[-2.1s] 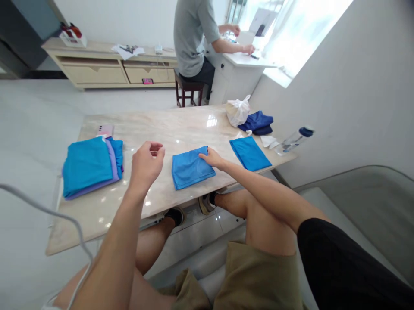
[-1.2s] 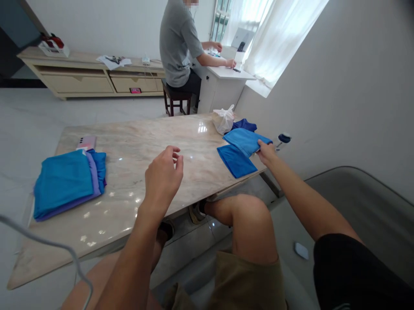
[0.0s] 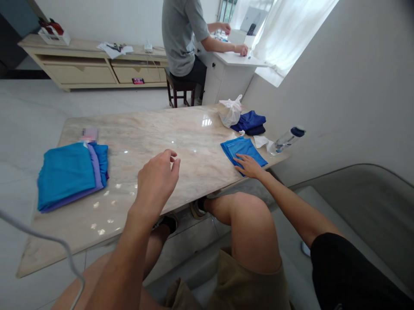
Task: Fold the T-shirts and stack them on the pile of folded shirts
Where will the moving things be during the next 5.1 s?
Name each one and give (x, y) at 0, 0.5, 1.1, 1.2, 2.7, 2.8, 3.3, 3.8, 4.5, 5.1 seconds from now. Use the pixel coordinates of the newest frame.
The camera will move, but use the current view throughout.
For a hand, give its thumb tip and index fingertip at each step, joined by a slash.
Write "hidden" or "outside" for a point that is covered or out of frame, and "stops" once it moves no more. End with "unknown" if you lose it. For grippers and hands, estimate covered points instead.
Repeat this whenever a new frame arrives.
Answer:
turquoise T-shirt with logos: (66, 175) (66, 175) (66, 175) (66, 175) (62, 172) (70, 172) (57, 171) (87, 177) (164, 174) (158, 175)
left hand: (176, 160)/(175, 157) (185, 158)/(183, 157) (165, 168)/(163, 168) (167, 170)/(164, 170) (87, 188)/(81, 185) (83, 190)/(86, 188) (62, 187)/(66, 187) (52, 158)/(48, 165) (97, 117)/(96, 134) (25, 149)/(22, 153)
right hand: (235, 166)/(234, 158) (234, 160)/(231, 153) (174, 167)/(176, 166) (175, 168)/(177, 167) (183, 187)/(184, 184) (184, 186)/(184, 183) (185, 189)/(184, 183) (176, 181)/(178, 173) (182, 163)/(180, 166) (203, 136)/(198, 128)

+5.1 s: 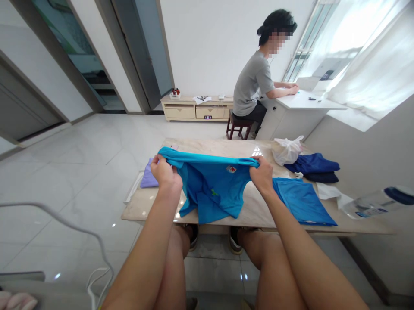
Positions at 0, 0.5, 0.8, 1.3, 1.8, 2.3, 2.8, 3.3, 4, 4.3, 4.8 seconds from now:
turquoise T-shirt with logos: (210, 185) (224, 194) (231, 193) (232, 194) (231, 197) (232, 197) (231, 195) (229, 196) stops
left hand: (163, 152)/(161, 153) (206, 160)/(205, 159) (212, 165)/(209, 167) (216, 206)/(211, 202) (210, 206)/(209, 203) (211, 201)/(212, 200) (212, 204)/(214, 204) (214, 215)/(214, 214) (210, 213)/(212, 213) stops
right hand: (252, 166)/(249, 158) (257, 165)/(255, 170) (262, 170)/(261, 171) (260, 172)/(255, 167) (258, 173)/(253, 168) (258, 176)/(253, 172) (258, 172)/(253, 168) (258, 175)/(252, 170) stops

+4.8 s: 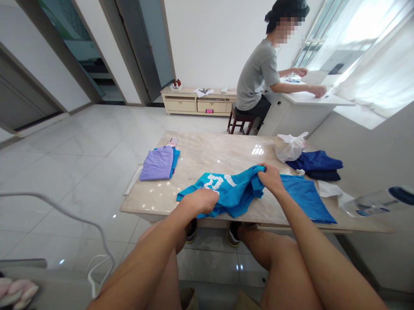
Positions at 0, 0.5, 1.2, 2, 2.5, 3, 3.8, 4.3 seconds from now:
turquoise T-shirt with logos: (228, 192) (228, 192) (226, 194) (220, 179) (218, 177) (226, 186) (233, 190) (229, 193)
left hand: (209, 208)/(210, 208) (210, 208)/(211, 207) (209, 209)/(206, 208) (201, 179)/(203, 170) (204, 198)/(206, 193) (221, 199)/(223, 192) (225, 215)/(218, 214) (214, 199)/(216, 185)
right hand: (260, 172)/(254, 167) (260, 172)/(254, 167) (252, 185)/(249, 184) (246, 174)/(243, 171) (226, 201)/(221, 194) (246, 194)/(246, 190) (244, 193)/(244, 183) (243, 195)/(242, 185)

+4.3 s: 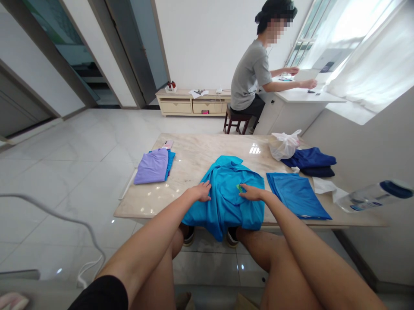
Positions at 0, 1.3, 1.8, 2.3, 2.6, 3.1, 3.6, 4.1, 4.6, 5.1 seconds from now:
turquoise T-shirt with logos: (226, 194) (224, 197) (214, 204) (215, 206) (216, 206) (215, 206) (215, 202) (218, 205) (219, 200) (220, 203)
left hand: (211, 200)/(212, 186) (208, 215)/(199, 211) (203, 196)/(206, 183) (196, 197)/(193, 193) (190, 191)/(189, 181) (190, 190)/(189, 188) (187, 180)/(185, 178) (183, 182)/(182, 178) (171, 167)/(170, 165) (200, 192)/(202, 182)
right hand: (239, 195)/(238, 185) (241, 196)/(244, 188) (227, 207)/(216, 195) (237, 198)/(235, 184) (240, 196)/(243, 185) (241, 197)/(244, 195) (245, 181)/(246, 179) (257, 184)/(249, 181) (258, 172)/(261, 180) (247, 179)/(243, 179)

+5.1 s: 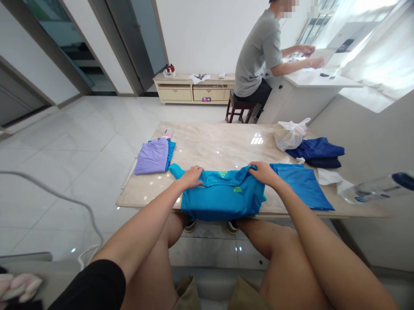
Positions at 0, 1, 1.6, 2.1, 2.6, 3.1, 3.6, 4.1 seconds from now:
left hand: (201, 183)/(203, 172) (187, 185)/(190, 181) (187, 186)/(188, 184) (182, 160)/(182, 159) (180, 157)/(180, 155) (184, 158)/(183, 156) (182, 157)/(181, 155) (185, 161)/(181, 167)
right hand: (249, 170)/(245, 170) (247, 180)/(245, 177) (247, 169)/(248, 171) (255, 158)/(256, 160) (249, 174)/(253, 173) (258, 161)/(261, 160) (256, 161)/(259, 163) (260, 160)/(261, 163)

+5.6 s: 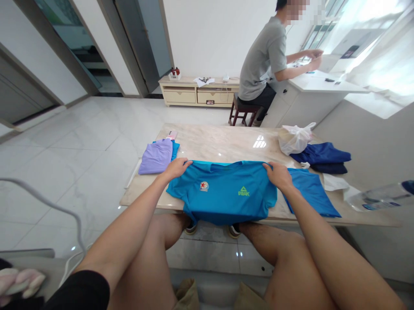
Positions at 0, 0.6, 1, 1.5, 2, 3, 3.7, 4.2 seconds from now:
turquoise T-shirt with logos: (224, 191) (221, 194) (224, 215) (220, 230) (218, 231) (220, 179) (218, 184) (217, 185)
left hand: (193, 163)/(188, 169) (149, 157)/(150, 160) (125, 185)/(129, 183) (115, 211)/(125, 203) (93, 215)/(108, 206) (168, 147)/(165, 143) (201, 174)/(198, 166) (202, 158)/(200, 151)
right hand: (263, 164)/(264, 168) (308, 158)/(302, 159) (323, 186)/(314, 181) (319, 206)/(313, 203) (343, 202)/(329, 192) (269, 145)/(272, 142) (232, 175)/(237, 167) (231, 158)/(236, 152)

